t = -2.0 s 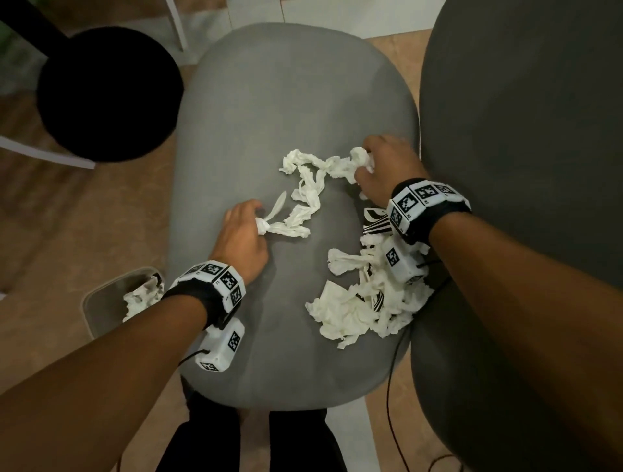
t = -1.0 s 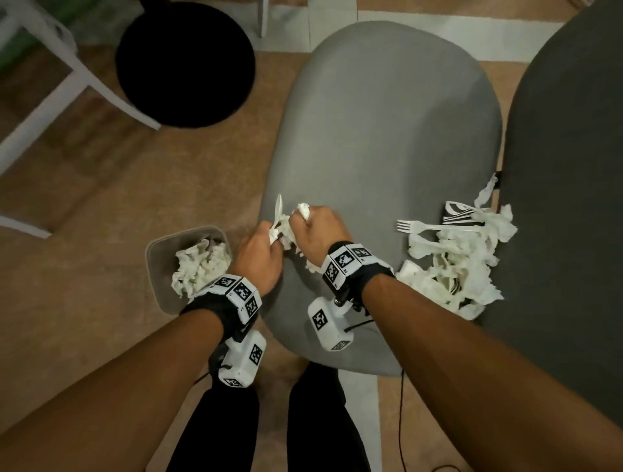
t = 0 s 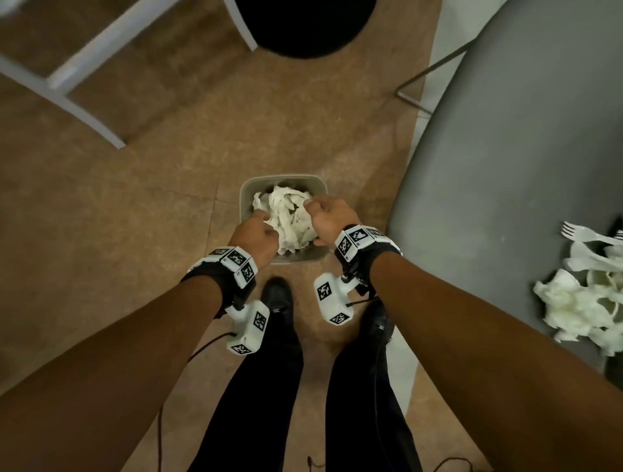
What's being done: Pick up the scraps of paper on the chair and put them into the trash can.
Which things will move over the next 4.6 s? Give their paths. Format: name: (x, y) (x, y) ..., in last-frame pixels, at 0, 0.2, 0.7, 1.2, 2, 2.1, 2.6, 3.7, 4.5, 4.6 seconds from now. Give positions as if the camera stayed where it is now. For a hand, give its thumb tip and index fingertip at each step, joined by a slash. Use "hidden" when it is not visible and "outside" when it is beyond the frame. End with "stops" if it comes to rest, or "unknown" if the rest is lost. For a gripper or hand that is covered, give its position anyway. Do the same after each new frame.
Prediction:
long twisted white paper scrap: (289, 214) (322, 222) hidden hidden hidden hidden hidden hidden hidden hidden
zebra-striped paper cup: outside outside outside outside outside outside outside (297, 202) hidden hidden
crumpled white paper wad: (569, 304) (569, 304) (569, 304) (576, 263) (512, 229) (521, 230) (547, 212) (266, 214) hidden hidden
left hand: (271, 230)/(269, 216) (303, 209)/(308, 201) (563, 254)/(568, 236) (573, 306)/(583, 293) (516, 269)/(548, 271) (529, 268)/(561, 273) (523, 219)/(572, 220) (261, 219)/(274, 210) (381, 184)/(389, 181) (448, 197)/(460, 187)
right hand: (301, 197)/(302, 200) (354, 186)/(347, 191) outside outside outside outside outside (310, 216)/(314, 208) (427, 203)/(411, 199) (493, 214)/(480, 205)

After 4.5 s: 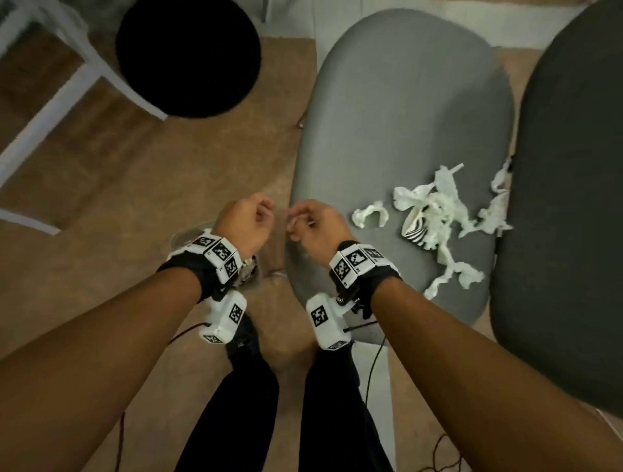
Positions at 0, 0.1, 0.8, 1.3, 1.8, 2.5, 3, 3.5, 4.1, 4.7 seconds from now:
zebra-striped paper cup with paper scraps: (419, 225) (419, 225) (427, 210) (411, 227) (323, 211) (210, 254) (207, 258) hidden hidden (202, 268)
white plastic fork: (433, 183) (433, 183) (433, 183) (433, 183) (433, 183) (433, 183) (433, 183) (433, 183) (452, 181) (348, 225)
twisted white paper strip: hidden hidden (455, 198) (455, 198) (455, 198) (455, 198) (455, 198) (455, 198) (462, 211) (432, 214)
short twisted white paper scrap: (463, 272) (463, 272) (463, 272) (463, 272) (463, 272) (463, 272) (463, 272) (463, 272) (457, 250) (440, 202)
ragged white paper scrap: (494, 207) (494, 207) (531, 168) (491, 194) (354, 194) (209, 250) hidden hidden hidden hidden
left hand: (265, 214)/(272, 210) (316, 212)/(324, 201) (434, 263)/(446, 224) (414, 241)/(429, 220) (334, 215)/(330, 200) (210, 267)/(192, 247) (183, 269)/(171, 237) (305, 181)/(310, 176) (440, 197)/(434, 193) (414, 227)/(414, 229)
right hand: (295, 222)/(282, 222) (346, 217)/(334, 213) (488, 202)/(495, 180) (496, 200)/(490, 200) (375, 202)/(360, 183) (222, 243)/(222, 241) (220, 240)/(215, 230) (366, 210)/(352, 203) (461, 255)/(468, 238) (437, 227)/(423, 204)

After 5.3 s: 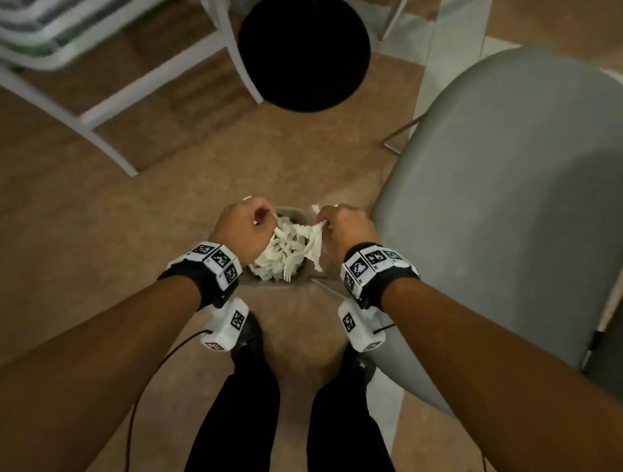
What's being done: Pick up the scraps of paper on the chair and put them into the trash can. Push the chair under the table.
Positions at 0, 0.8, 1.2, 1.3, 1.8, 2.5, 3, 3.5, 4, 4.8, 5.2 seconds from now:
left hand: (276, 212)/(276, 220) (235, 248)/(234, 243) (236, 251)/(234, 248) (236, 252)/(235, 248) (210, 276)/(213, 259) outside outside outside outside outside unknown
right hand: (331, 230)/(322, 222) (267, 250)/(260, 235) (271, 265)/(268, 246) (267, 261)/(263, 242) (256, 249)/(256, 227) outside outside outside outside outside outside

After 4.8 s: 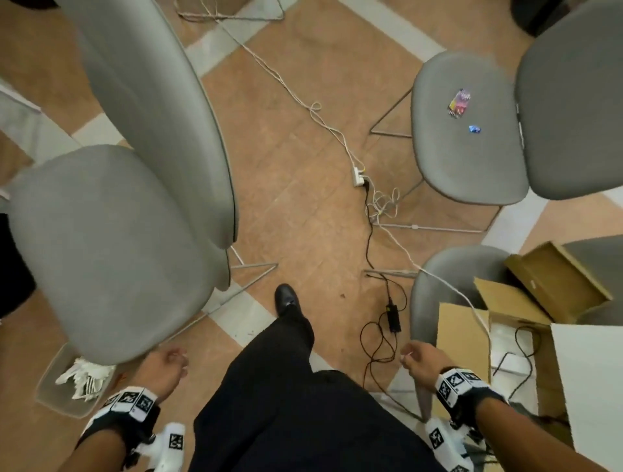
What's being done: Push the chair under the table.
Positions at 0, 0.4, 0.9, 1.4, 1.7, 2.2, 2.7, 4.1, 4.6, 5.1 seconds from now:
gray padded chair: (136, 229) (136, 229) (131, 190) (131, 190) (127, 189) (125, 194) (122, 197) (55, 202) outside outside
left hand: (180, 365)/(185, 361) (176, 220)/(192, 219) (171, 81)/(194, 125) (145, 21)/(169, 90) (139, 9)/(170, 81) (176, 18)/(168, 88) (137, 98)/(111, 177) outside outside outside
right hand: (401, 362)/(401, 360) (359, 224)/(356, 223) (298, 123)/(289, 127) outside outside outside outside/(122, 20) outside outside outside

